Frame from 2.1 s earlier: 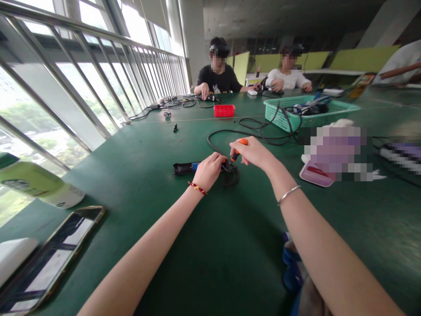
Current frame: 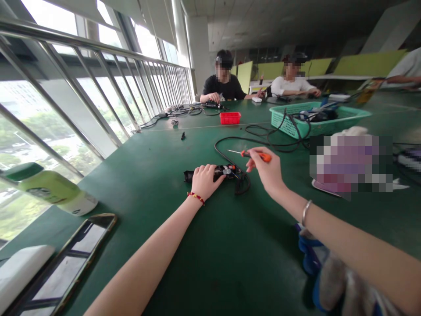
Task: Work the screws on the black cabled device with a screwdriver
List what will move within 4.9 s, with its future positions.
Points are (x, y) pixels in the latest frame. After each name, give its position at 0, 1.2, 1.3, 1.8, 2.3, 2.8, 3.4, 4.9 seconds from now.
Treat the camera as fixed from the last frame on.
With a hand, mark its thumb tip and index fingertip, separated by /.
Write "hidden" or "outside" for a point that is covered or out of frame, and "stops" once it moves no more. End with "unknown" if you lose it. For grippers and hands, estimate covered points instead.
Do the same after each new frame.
orange and black screwdriver: (253, 154) (258, 175) (257, 174) (258, 174) (258, 171) (258, 172) (256, 175) (257, 176)
left hand: (224, 175)/(217, 169) (224, 176)/(217, 170) (225, 177)/(216, 170) (225, 177)/(217, 170) (225, 178)/(218, 169) (228, 183)/(222, 169) (226, 182)/(222, 169) (225, 181)/(221, 169)
right hand: (250, 149)/(249, 153) (255, 170)/(255, 174) (254, 170)/(255, 174) (255, 169)/(255, 174) (258, 173)/(265, 164) (258, 175)/(264, 165) (255, 176)/(261, 167) (253, 177)/(260, 166)

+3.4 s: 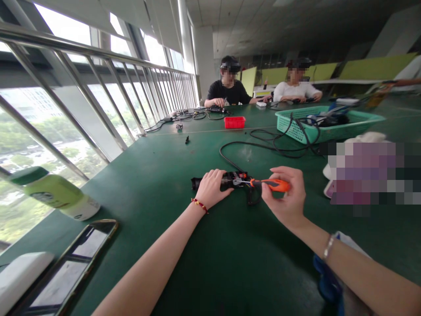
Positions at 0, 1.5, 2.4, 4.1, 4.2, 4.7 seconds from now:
left hand: (232, 189)/(227, 175) (231, 188)/(227, 175) (231, 188)/(226, 175) (249, 281)/(246, 280) (232, 198)/(229, 203) (225, 182)/(223, 174)

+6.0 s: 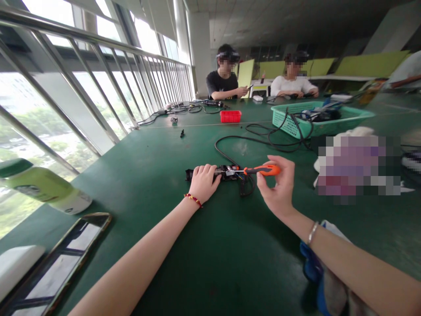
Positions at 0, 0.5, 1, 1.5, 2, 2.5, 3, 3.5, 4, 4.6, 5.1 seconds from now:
right hand: (258, 175)/(267, 160) (256, 175)/(262, 164) (257, 176)/(266, 162) (254, 176)/(261, 165) (255, 176)/(262, 165) (255, 177)/(263, 164) (253, 178)/(259, 168) (256, 174)/(258, 176) (266, 168)/(267, 174) (262, 167)/(270, 160) (263, 169)/(275, 156)

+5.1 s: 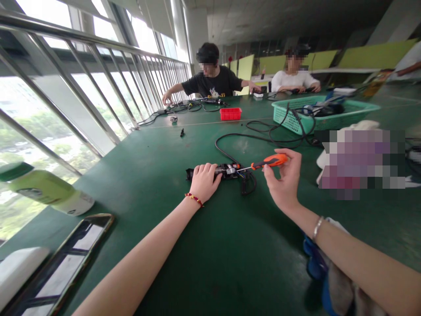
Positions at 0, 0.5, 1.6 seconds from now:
right hand: (263, 167)/(276, 153) (262, 166)/(269, 160) (260, 168)/(268, 157)

